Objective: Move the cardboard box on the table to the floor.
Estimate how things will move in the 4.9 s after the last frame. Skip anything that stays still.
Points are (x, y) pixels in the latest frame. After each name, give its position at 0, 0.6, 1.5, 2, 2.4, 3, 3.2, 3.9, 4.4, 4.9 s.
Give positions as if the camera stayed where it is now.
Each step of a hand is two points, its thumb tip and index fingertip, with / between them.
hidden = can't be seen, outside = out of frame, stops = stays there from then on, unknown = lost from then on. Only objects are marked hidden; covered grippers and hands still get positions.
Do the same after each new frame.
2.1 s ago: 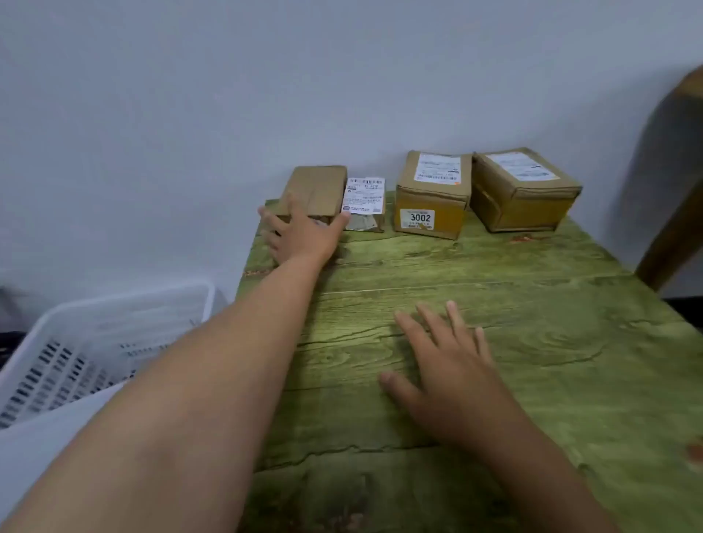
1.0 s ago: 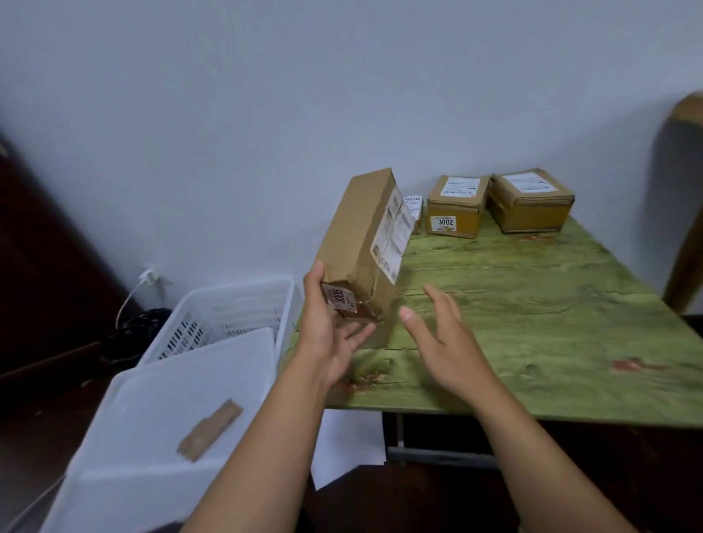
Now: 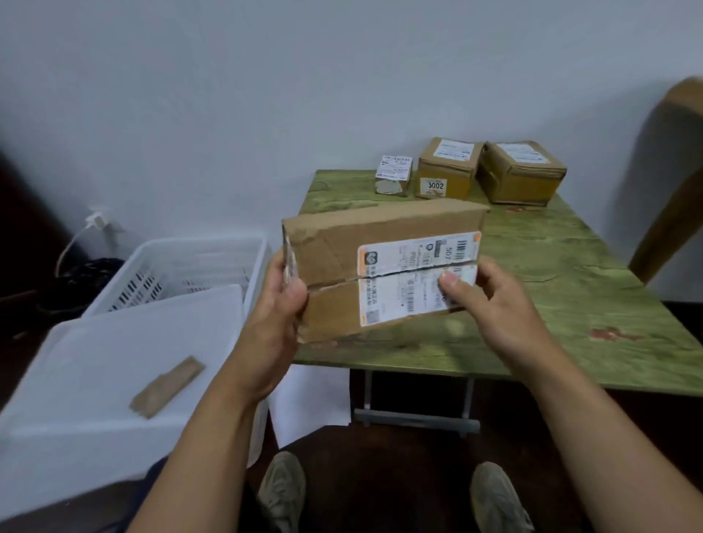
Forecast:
long flat cardboard box: (383, 269) (396, 397) (378, 490) (383, 508) (380, 522) (378, 509) stops
left hand: (317, 274)/(315, 243) (321, 523)/(330, 401) (311, 478)/(324, 485) (343, 493)/(344, 491) (334, 520)/(341, 517) (355, 467)/(358, 496) (365, 436)/(362, 477) (432, 231)/(427, 224) (439, 179)/(411, 160) (481, 176)/(440, 151)
right hand: (439, 272)/(435, 260) (446, 426)/(456, 385) (426, 468)/(419, 482) (408, 497)/(413, 501) (401, 496)/(409, 497) (380, 479)/(387, 496) (387, 461)/(406, 493) (459, 267)/(468, 243) (464, 223)/(477, 197) (468, 217)/(482, 195)

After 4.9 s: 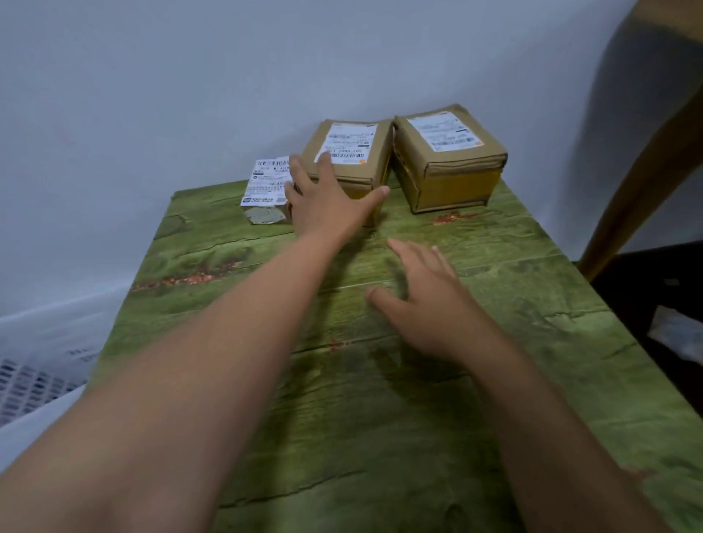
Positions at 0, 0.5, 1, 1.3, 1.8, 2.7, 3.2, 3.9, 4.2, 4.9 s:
yellow-taped cardboard box with 3002 sticker: (349, 163) (350, 164) (342, 148) (335, 157) (321, 239) (228, 374) (238, 390) (293, 381) (283, 366) outside
left hand: (386, 187)/(323, 152) (381, 188)/(326, 156) (360, 160)/(300, 150) (341, 184)/(281, 169) (289, 298)/(252, 269) (7, 442)/(155, 426) outside/(151, 415) (62, 420)/(180, 441) (97, 419)/(170, 449) outside
right hand: (364, 283)/(386, 230) (358, 288)/(379, 235) (357, 297)/(380, 242) (352, 317)/(376, 255) (401, 323)/(430, 266) (392, 371)/(372, 316) (401, 355)/(368, 307) (402, 347)/(394, 295) (400, 347)/(383, 321) unknown

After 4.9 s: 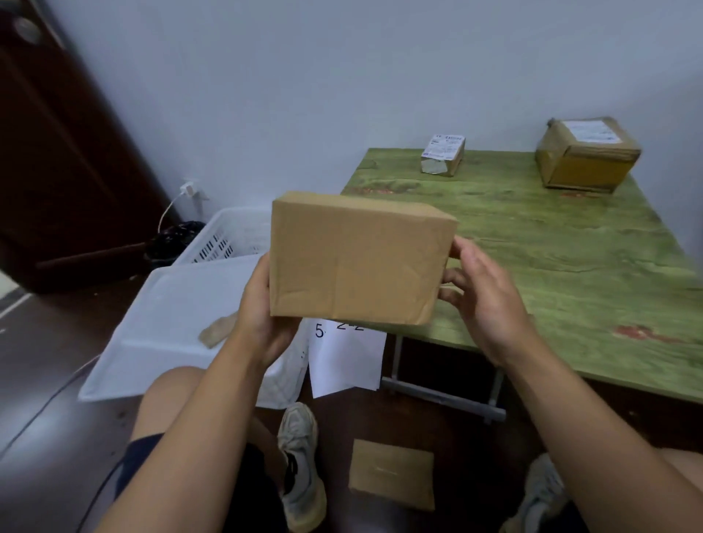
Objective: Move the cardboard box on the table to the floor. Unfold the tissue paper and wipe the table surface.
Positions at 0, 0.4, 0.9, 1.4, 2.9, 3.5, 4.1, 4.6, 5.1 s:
yellow-taped cardboard box with 3002 sticker: (360, 259) (292, 346) (334, 419) (388, 441) (390, 461) stops
brown tissue paper: (219, 330) (219, 330) (219, 330) (219, 330) (219, 330) (234, 322) (254, 266) (376, 257) (429, 262)
left hand: (288, 248)/(315, 241) (217, 339)/(239, 340) (276, 411)/(297, 416) (333, 429)/(342, 433) (254, 326)/(251, 340) (223, 329)/(219, 325) (248, 249)/(244, 259) (378, 250)/(372, 244) (419, 252)/(408, 237)
right hand: (461, 245)/(429, 233) (393, 313)/(373, 320) (379, 386)/(371, 396) (420, 400)/(413, 420) (329, 382)/(338, 399) (313, 375)/(329, 396) (297, 349)/(312, 373) (408, 249)/(402, 264) (467, 240)/(466, 247)

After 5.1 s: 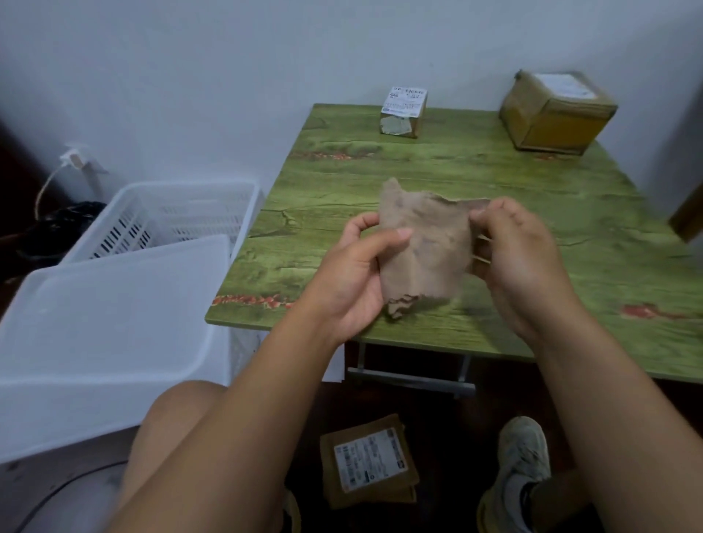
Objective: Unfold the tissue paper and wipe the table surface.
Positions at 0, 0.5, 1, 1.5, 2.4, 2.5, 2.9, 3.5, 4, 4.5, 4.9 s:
small cardboard box with white label: (403, 111) (403, 111) (403, 111) (403, 111) (403, 111) (403, 111) (403, 111) (409, 107) (429, 118) (391, 162) (376, 212)
brown tissue paper: (425, 246) (443, 249) (416, 288) (389, 292) (400, 298) stops
left hand: (415, 234)/(394, 214) (370, 227)/(381, 207) (319, 238)/(341, 227) (358, 236)/(367, 234) (417, 139)/(402, 114) (423, 131)/(403, 103) (433, 120)/(400, 86) (426, 110)/(400, 99) (438, 120)/(421, 117) (369, 163)/(373, 180) (331, 193)/(351, 205)
right hand: (471, 214)/(475, 224) (525, 227)/(518, 226) (508, 257)/(516, 269) (392, 288)/(398, 255) (449, 208)/(470, 164) (457, 205)/(479, 158) (465, 186)/(490, 136) (460, 197)/(483, 148) (442, 215)/(459, 169) (423, 231)/(458, 178) (423, 210)/(435, 165)

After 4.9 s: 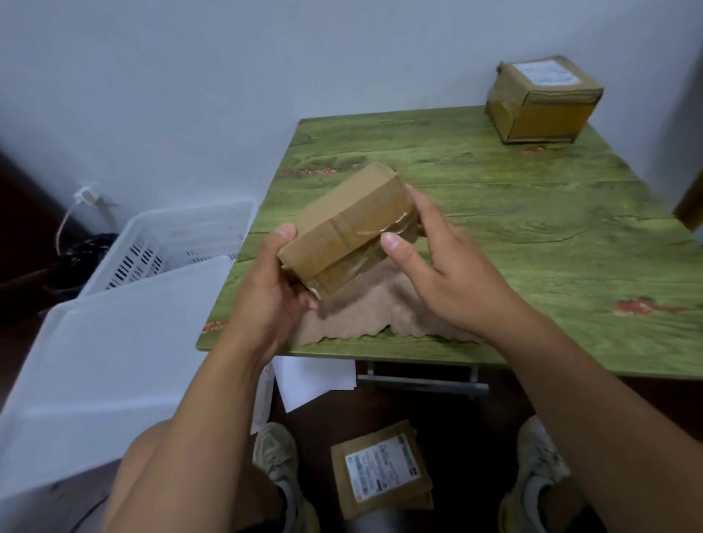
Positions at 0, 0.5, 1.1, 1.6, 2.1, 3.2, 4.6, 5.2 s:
small cardboard box with white label: (349, 231) (335, 236) (344, 229) (353, 339) (335, 466) (388, 458) (376, 447) (376, 447)
left hand: (293, 223)/(321, 229) (268, 208)/(310, 206) (335, 235)/(333, 211) (346, 339)/(367, 297) (322, 487)/(348, 449) (357, 468)/(352, 467) (389, 247)/(397, 231) (571, 151)/(553, 101)
right hand: (383, 230)/(399, 182) (379, 272)/(399, 204) (394, 289)/(374, 232) (382, 308)/(375, 226) (350, 463)/(354, 430) (392, 451)/(386, 451) (457, 276)/(458, 255) (575, 204)/(606, 148)

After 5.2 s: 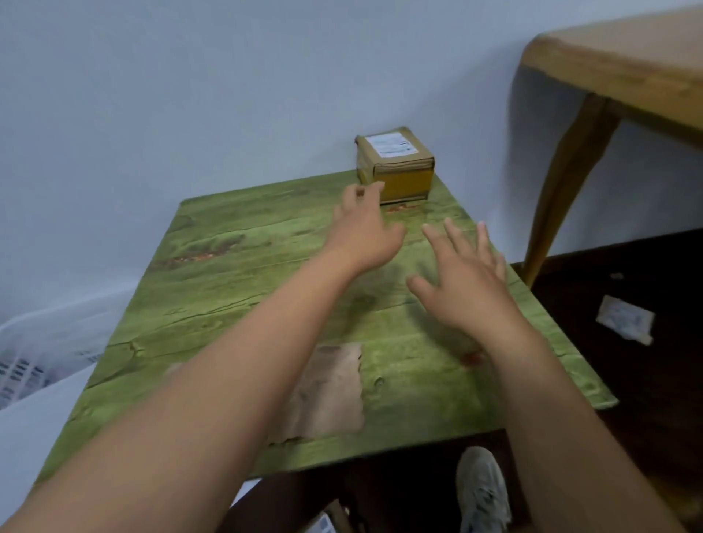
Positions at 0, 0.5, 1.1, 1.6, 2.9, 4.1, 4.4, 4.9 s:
worn cardboard box with yellow tape: (395, 165) (395, 165) (393, 154) (392, 154) (328, 192) (236, 251) (208, 270) (178, 305)
left hand: (400, 222)/(380, 180) (426, 168)/(404, 135) (438, 156)/(393, 145) (435, 155)/(390, 144) (277, 180)/(307, 197) (96, 228)/(150, 243) (59, 231)/(101, 251) (16, 274)/(73, 292)
right hand: (409, 270)/(425, 218) (426, 204)/(451, 176) (435, 203)/(459, 181) (439, 204)/(459, 183) (383, 249)/(406, 218) (337, 232)/(303, 278) (324, 250)/(265, 278) (292, 271)/(228, 330)

